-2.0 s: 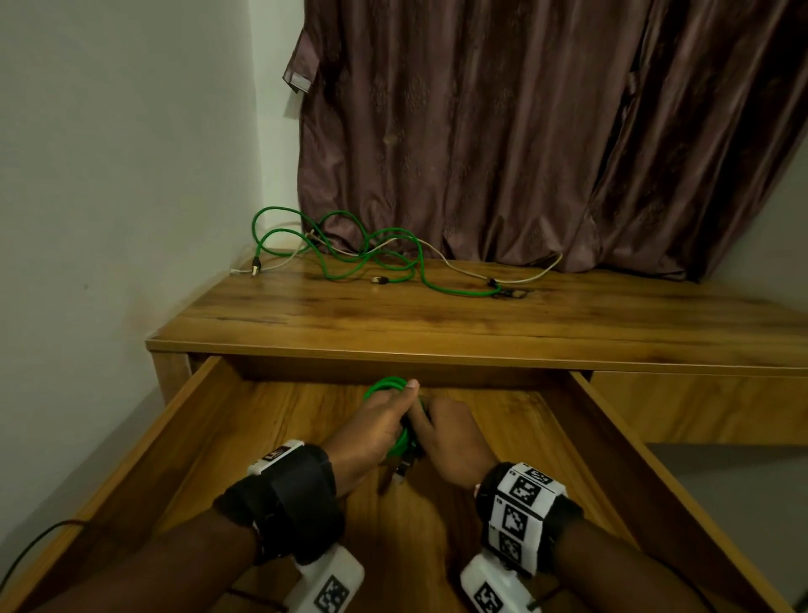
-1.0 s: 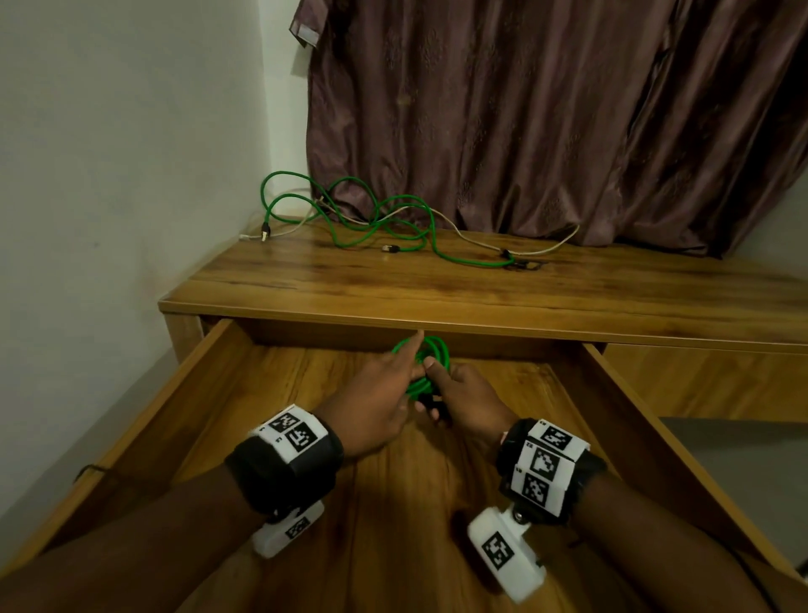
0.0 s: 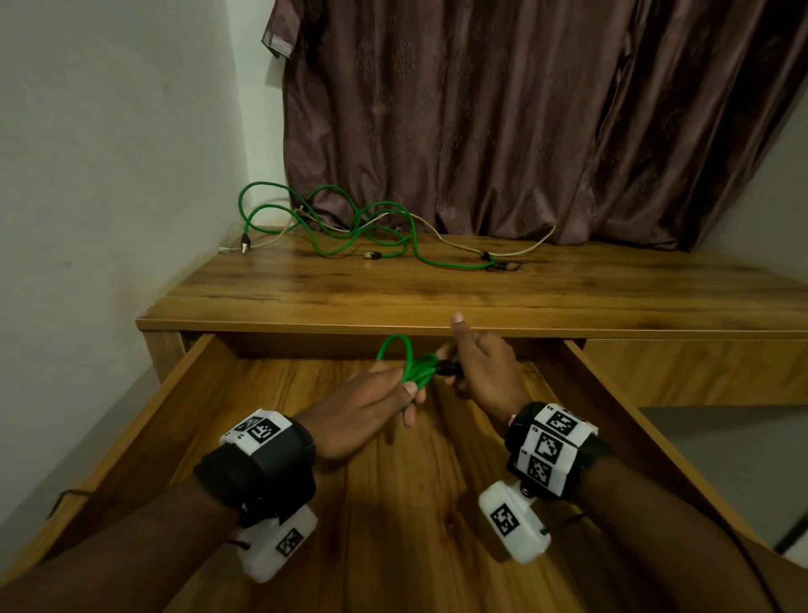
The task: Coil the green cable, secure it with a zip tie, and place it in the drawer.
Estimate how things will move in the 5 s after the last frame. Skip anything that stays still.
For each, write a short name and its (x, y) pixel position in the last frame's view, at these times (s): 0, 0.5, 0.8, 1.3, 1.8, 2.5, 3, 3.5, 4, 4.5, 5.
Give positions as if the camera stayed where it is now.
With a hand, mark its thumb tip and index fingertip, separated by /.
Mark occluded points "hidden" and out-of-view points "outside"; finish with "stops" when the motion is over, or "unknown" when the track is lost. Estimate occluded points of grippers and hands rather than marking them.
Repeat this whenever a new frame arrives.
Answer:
coiled green cable: (410, 365) (412, 354) (402, 346) (414, 362) (398, 371) (420, 365) (412, 371) (423, 370) (431, 358) (424, 360) (429, 388)
left hand: (414, 382)/(421, 409) (377, 318)/(385, 350) (368, 317)/(381, 347) (387, 332)/(413, 327) (374, 332)/(394, 360) (393, 328)/(417, 314) (384, 339)/(392, 320) (416, 346)/(424, 349) (420, 344)/(420, 330) (410, 343)/(400, 339) (420, 373)/(411, 363)
right hand: (460, 313)/(439, 361) (431, 314)/(393, 337) (422, 334)/(411, 321) (426, 326)/(418, 336) (409, 335)/(402, 336) (442, 316)/(420, 329) (425, 340)/(409, 339) (426, 317)/(416, 332) (441, 306)/(429, 320) (472, 290)/(479, 280) (472, 297)/(466, 283)

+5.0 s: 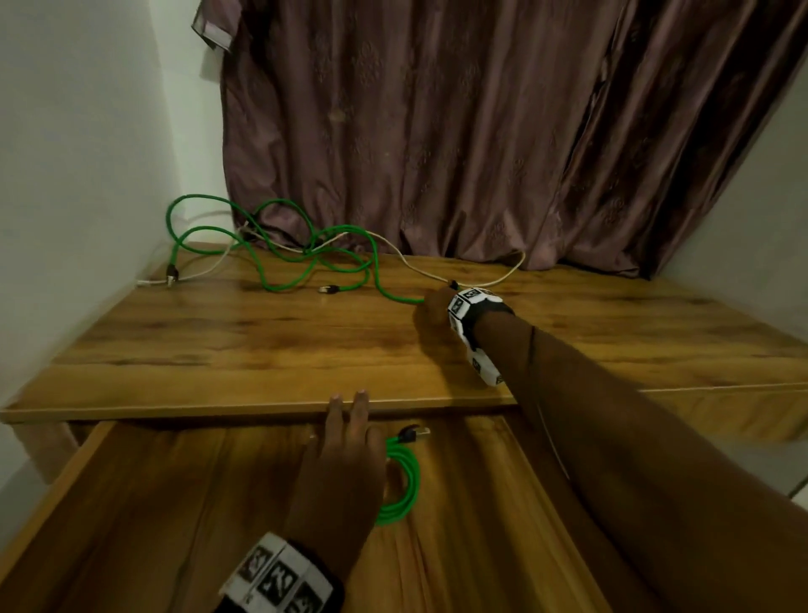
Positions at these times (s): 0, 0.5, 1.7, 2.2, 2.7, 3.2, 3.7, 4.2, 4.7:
coiled green cable: (393, 480) (394, 465) (389, 466) (389, 467) (389, 468) (387, 466) (387, 466) (385, 469) (345, 475)
black zip tie: hidden hidden hidden hidden hidden (488, 274) (473, 286) (428, 277) (361, 417)
left hand: (381, 464)/(372, 445) (373, 444)/(381, 407) (343, 504)/(353, 448) unknown
right hand: (438, 333)/(432, 315) (502, 290)/(484, 283) (486, 292)/(480, 286) unknown

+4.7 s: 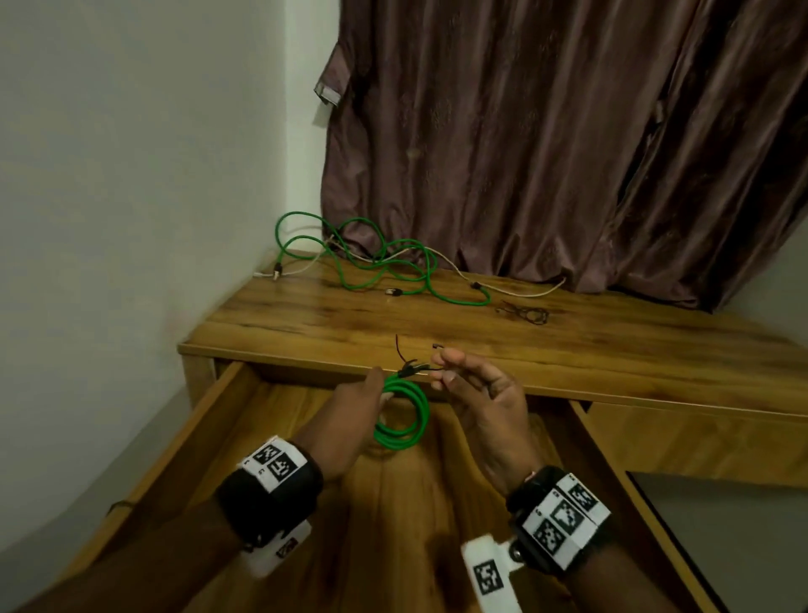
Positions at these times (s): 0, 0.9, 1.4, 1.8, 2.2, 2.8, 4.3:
coiled green cable: (400, 412) (389, 449) (392, 442) (393, 426) (393, 424) (398, 426) (379, 447)
black zip tie: (417, 363) (434, 397) (440, 400) (405, 424) (408, 434) (411, 431) (421, 410)
left hand: (392, 394)/(388, 396) (381, 427)/(379, 433) (387, 420)/(380, 435) (382, 405)/(380, 421) (386, 405)/(390, 421) (386, 414)/(382, 419) (370, 429)/(385, 404)
right hand: (446, 378)/(447, 360) (424, 406)/(421, 400) (443, 406)/(441, 390) (423, 405)/(411, 426) (413, 410)/(396, 431) (418, 400)/(405, 429) (411, 420)/(406, 426)

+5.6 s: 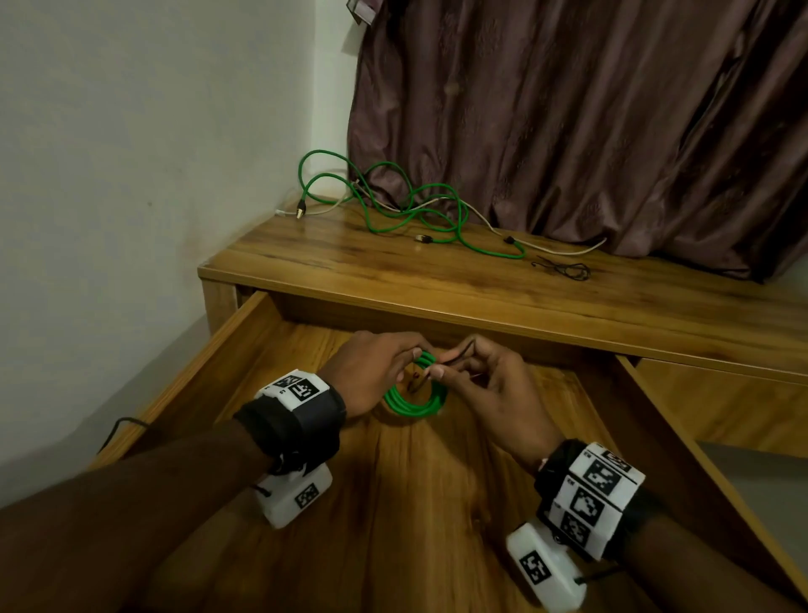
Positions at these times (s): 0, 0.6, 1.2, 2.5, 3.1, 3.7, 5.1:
coiled green cable: (415, 386) (429, 398) (433, 377) (436, 376) (439, 370) (434, 358) (442, 358)
black zip tie: (454, 355) (436, 365) (431, 351) (452, 333) (462, 326) (440, 328) (439, 330)
left hand: (417, 351)/(434, 356) (435, 357)/(442, 305) (432, 341)/(430, 347) (437, 342)/(436, 338) (438, 339)/(437, 337) (431, 322)/(435, 322) (433, 325)/(432, 329)
right hand: (436, 371)/(443, 364) (432, 385)/(438, 383) (446, 369)/(443, 361) (465, 338)/(455, 336) (471, 331)/(465, 336) (453, 344)/(458, 335) (448, 353)/(453, 340)

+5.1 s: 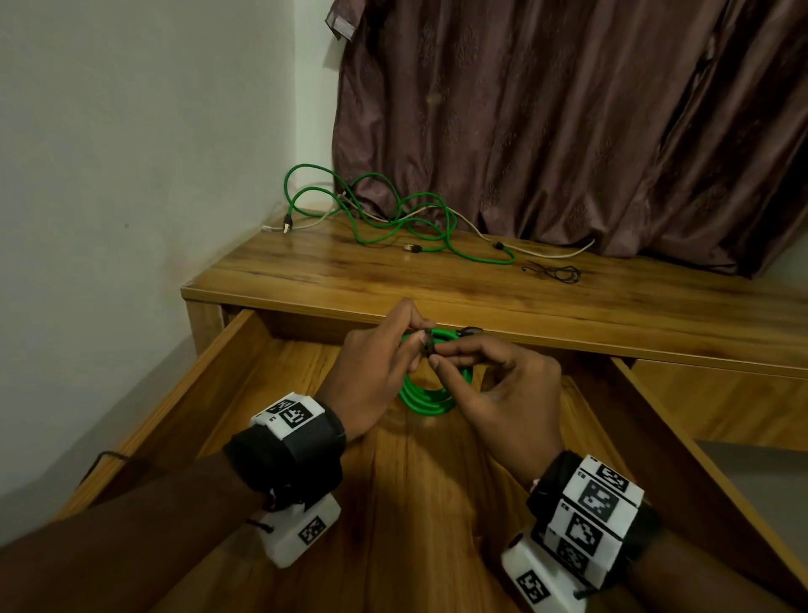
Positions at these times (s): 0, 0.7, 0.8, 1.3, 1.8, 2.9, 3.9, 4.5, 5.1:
coiled green cable: (434, 372) (428, 401) (430, 405) (441, 415) (434, 393) (439, 405) (448, 407) (438, 395) (439, 407)
black zip tie: (429, 343) (433, 370) (434, 375) (456, 363) (463, 351) (475, 351) (477, 342) (474, 331) (466, 338)
left hand: (423, 337)/(422, 342) (432, 362)/(429, 366) (434, 366)/(433, 370) (440, 372)/(442, 386) (437, 365)/(434, 375) (440, 377)/(437, 383) (454, 383)/(451, 390) (443, 367)/(436, 375) (448, 382)/(434, 385)
right hand: (440, 366)/(444, 352) (436, 365)/(438, 345) (440, 365)/(442, 351) (469, 343)/(477, 348) (485, 330)/(491, 339) (452, 355)/(462, 365) (464, 344)/(472, 373) (457, 340)/(462, 360) (457, 347)/(462, 361)

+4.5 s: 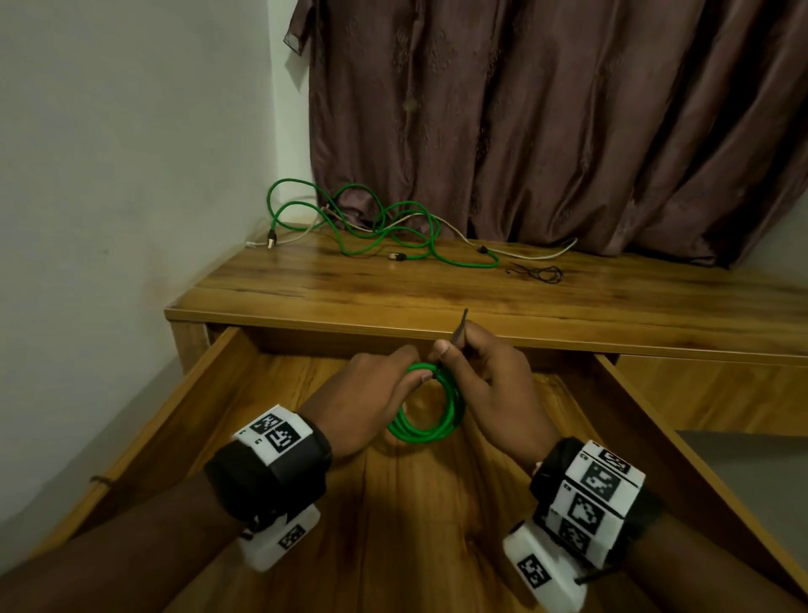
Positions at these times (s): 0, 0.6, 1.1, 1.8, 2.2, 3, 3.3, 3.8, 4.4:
coiled green cable: (423, 402) (425, 413) (431, 416) (430, 414) (434, 416) (422, 404) (423, 401) (419, 399) (416, 395)
black zip tie: (454, 336) (448, 343) (455, 348) (454, 350) (458, 355) (436, 369) (432, 364) (428, 364) (420, 360)
left hand: (427, 373)/(420, 382) (433, 388)/(419, 392) (440, 394)/(427, 392) (443, 393)/(445, 362) (444, 389)/(447, 380) (432, 378)/(434, 369) (429, 375)/(427, 365) (424, 373)/(424, 362) (420, 370)/(416, 354)
right hand: (439, 346)/(444, 365) (439, 353)/(445, 367) (448, 349)/(461, 369) (447, 351)/(453, 370) (456, 346)/(456, 374) (456, 343)/(454, 357) (456, 348)/(448, 354) (455, 361)/(436, 382) (439, 389)/(437, 355)

